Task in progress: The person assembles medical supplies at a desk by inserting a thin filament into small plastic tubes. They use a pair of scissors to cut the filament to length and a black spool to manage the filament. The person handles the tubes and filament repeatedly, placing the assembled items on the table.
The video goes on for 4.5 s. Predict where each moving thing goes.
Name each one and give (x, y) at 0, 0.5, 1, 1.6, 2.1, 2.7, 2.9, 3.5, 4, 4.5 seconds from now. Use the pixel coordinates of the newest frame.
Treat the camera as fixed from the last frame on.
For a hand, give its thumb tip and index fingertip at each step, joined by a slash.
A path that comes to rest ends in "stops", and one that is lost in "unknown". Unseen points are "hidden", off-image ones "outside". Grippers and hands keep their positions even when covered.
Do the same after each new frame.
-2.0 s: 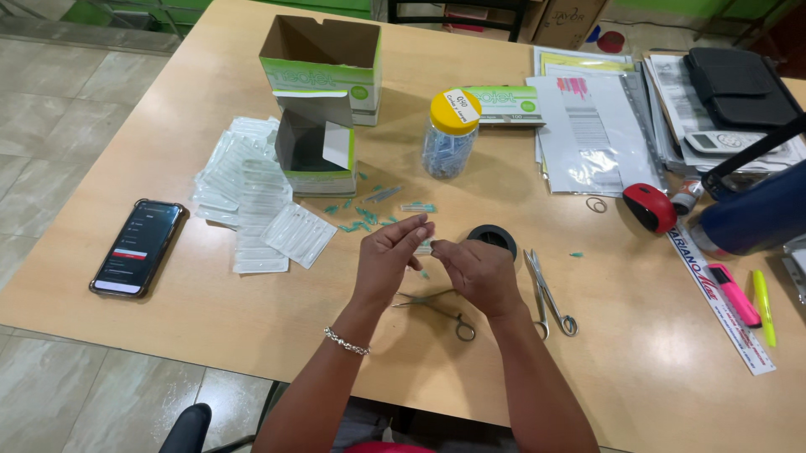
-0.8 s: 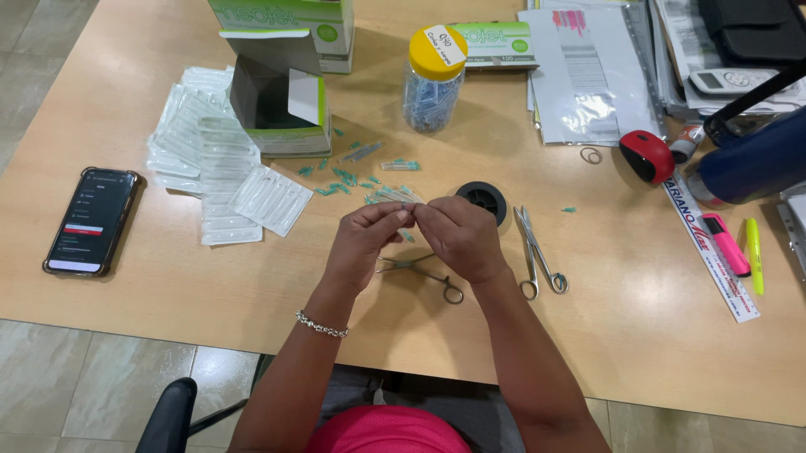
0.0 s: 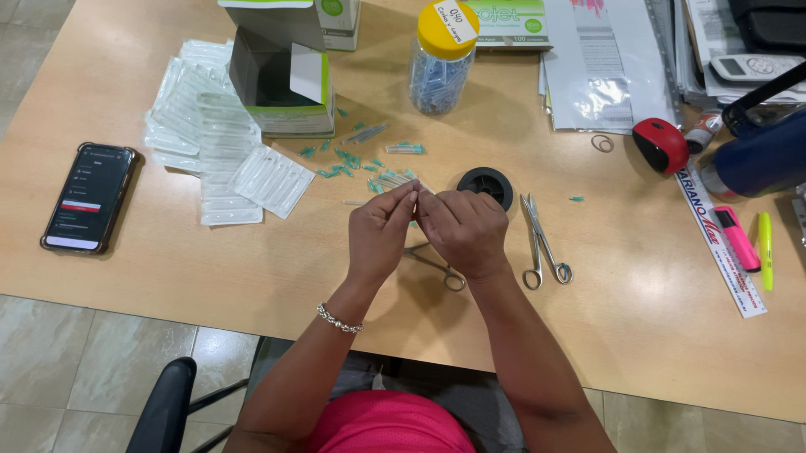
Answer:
clear plastic needle cap: (356, 203) (356, 203) (356, 203) (356, 203) (356, 203) (356, 203) (356, 203) (356, 203) (364, 208) (383, 211)
thin needle with filament: (417, 187) (412, 192) (414, 222) (402, 225) (399, 206) (384, 210) (386, 212) (380, 233) (411, 209) (404, 212)
left hand: (412, 193)/(415, 181) (407, 191)/(408, 177) (414, 225)/(418, 218) (396, 230)/(396, 204) (402, 219)/(401, 198) (393, 225)/(389, 210) (388, 222)/(384, 208) (380, 239)/(374, 227) (359, 205)/(359, 204) (381, 214)/(381, 212)
right hand: (421, 199)/(425, 198) (418, 207)/(419, 209) (418, 224)/(411, 184) (402, 231)/(399, 221) (409, 206)/(408, 206) (394, 232)/(386, 207) (393, 230)/(385, 217) (386, 235)/(383, 233) (417, 209)/(413, 206) (414, 211)/(412, 212)

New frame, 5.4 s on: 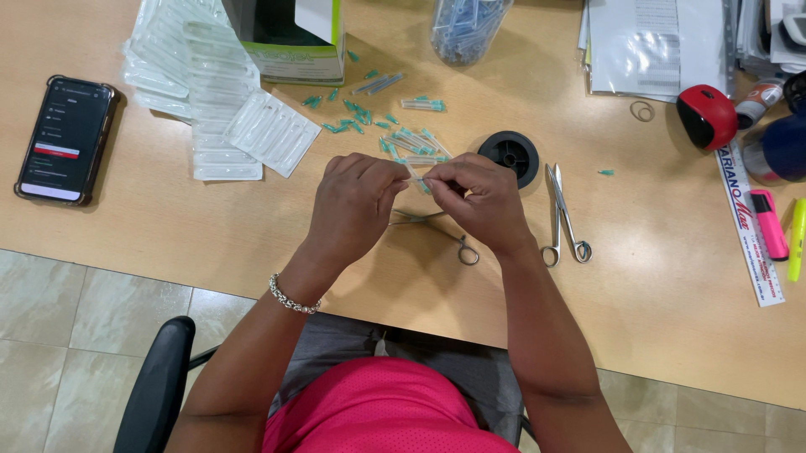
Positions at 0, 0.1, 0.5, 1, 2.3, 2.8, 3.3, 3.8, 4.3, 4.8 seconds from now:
left hand: (402, 180)/(405, 176) (403, 180)/(406, 176) (407, 179)/(408, 175) (418, 187)/(420, 170) (394, 185)/(414, 173) (403, 188)/(422, 175) (404, 180)/(417, 171) (407, 182)/(412, 175) (406, 181)/(416, 172) (407, 187)/(419, 185)
right hand: (432, 179)/(429, 176) (430, 176)/(428, 174) (430, 176)/(428, 173) (430, 177)/(429, 176) (429, 183)/(430, 180) (424, 182)/(425, 179) (424, 178)/(423, 175) (422, 179)/(420, 172) (414, 207)/(424, 158) (426, 182)/(424, 167)

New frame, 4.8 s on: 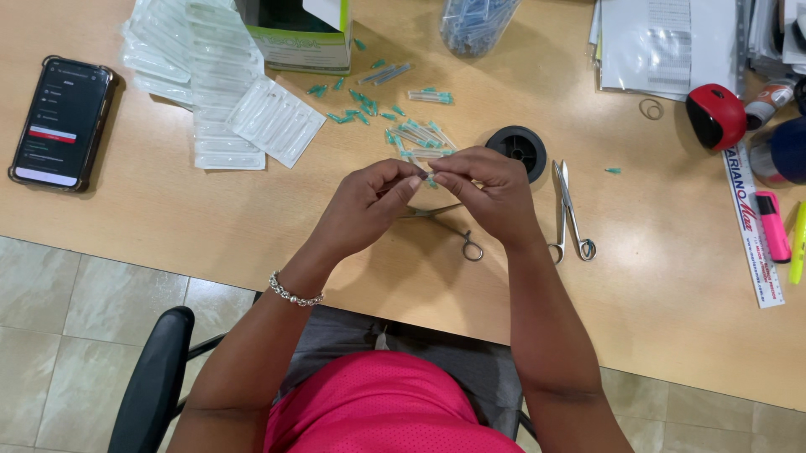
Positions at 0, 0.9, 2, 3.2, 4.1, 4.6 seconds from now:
clear plastic needle cap: (424, 175) (427, 184) (425, 184) (428, 184) (418, 168) (419, 146)
left hand: (415, 179)/(427, 178) (421, 187)/(424, 191) (420, 183)/(421, 188) (422, 184)/(430, 189) (405, 169)/(406, 125) (379, 165)/(362, 126)
right hand: (435, 176)/(433, 160) (430, 188)/(428, 170) (432, 194)/(431, 176) (428, 191)/(432, 176) (418, 170)/(427, 162) (441, 146)/(446, 138)

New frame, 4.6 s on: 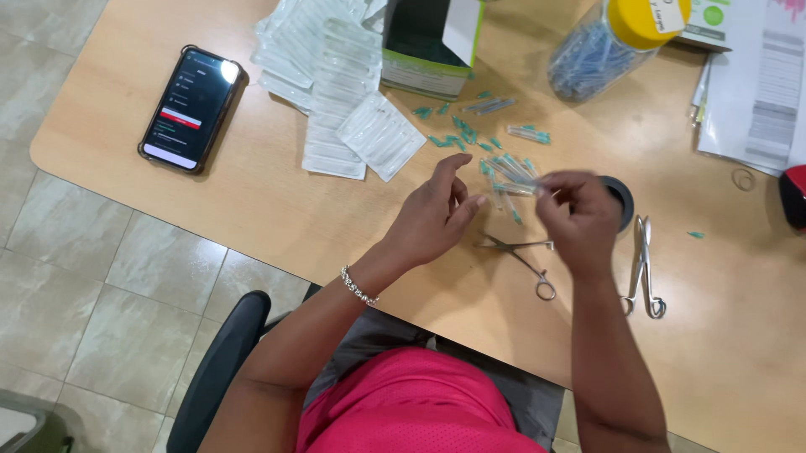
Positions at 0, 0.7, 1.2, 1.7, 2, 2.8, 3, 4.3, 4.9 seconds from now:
black filament spool: (613, 201) (613, 201) (613, 201) (613, 201) (613, 201) (613, 201) (613, 201) (632, 229) (655, 251)
clear plastic needle cap: (520, 189) (497, 109) stops
capped needle with teal hub: (520, 166) (529, 175) (552, 156) stops
left hand: (481, 202)/(468, 160) (470, 207)/(470, 176) (478, 208)/(473, 175) (482, 196)/(483, 191) (488, 203)/(488, 217) (489, 237)/(489, 238) (484, 235)/(488, 238) (561, 248)/(569, 218) (599, 251)/(608, 215)
right hand: (539, 191)/(547, 184) (516, 172)/(524, 161) (516, 183)/(515, 177) (487, 216)/(491, 209) (493, 220)/(500, 223) (507, 218)/(510, 244) (505, 224)/(509, 243) (578, 256)/(688, 210) (600, 280)/(707, 241)

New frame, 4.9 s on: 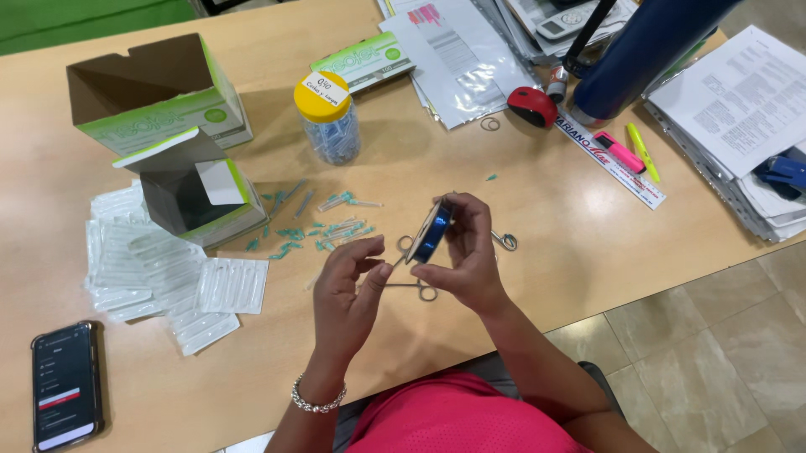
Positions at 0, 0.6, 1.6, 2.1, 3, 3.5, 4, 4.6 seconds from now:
black filament spool: (431, 232) (408, 240) (457, 209) (458, 197) (414, 214) (416, 224) (424, 223) (414, 232)
length of thin filament: hidden (378, 268) hidden hidden hidden (398, 257) (404, 253) (405, 254)
left hand: (388, 264)/(378, 237) (372, 256)/(375, 263) unknown
right hand: (411, 278)/(452, 202) (391, 269)/(421, 209) (455, 220)/(474, 203) (461, 207)/(477, 202) (406, 228)/(432, 209) (414, 237)/(431, 223) (442, 220)/(433, 220) (427, 231)/(425, 223)

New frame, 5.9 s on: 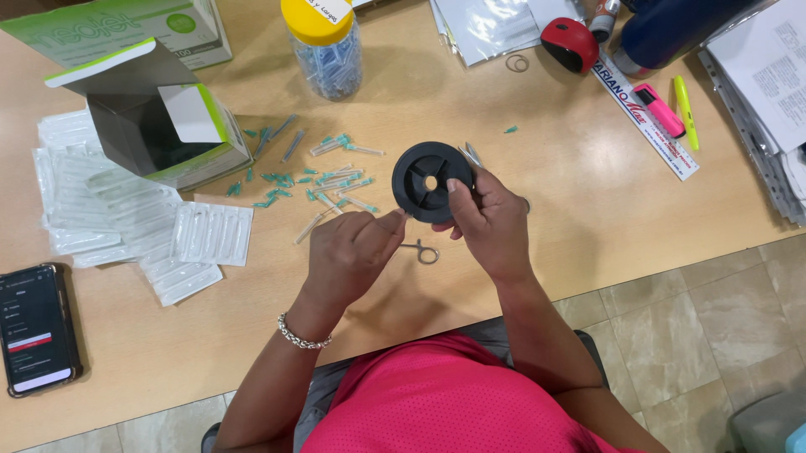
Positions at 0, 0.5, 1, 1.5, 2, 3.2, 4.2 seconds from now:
black filament spool: (432, 182) (432, 185) (424, 191) (440, 157) (431, 150) stops
steel scissors: (475, 156) (475, 156) (475, 156) (475, 156) (494, 178) (508, 175) (441, 210)
length of thin filament: (405, 214) (406, 217) (406, 216) (367, 198) (375, 184) (391, 201) (381, 202)
left hand: (402, 222)/(399, 218) (399, 223)/(398, 221) (401, 222)/(398, 211) (365, 200)/(361, 200) (368, 187)/(365, 187) (387, 204)/(382, 205) (373, 204)/(372, 205)
right hand: (452, 184)/(446, 178) (454, 187)/(449, 172) (440, 190)/(441, 168) (457, 149)/(461, 135) (503, 218)/(510, 199) (520, 209)/(526, 208) (448, 222)/(448, 241)

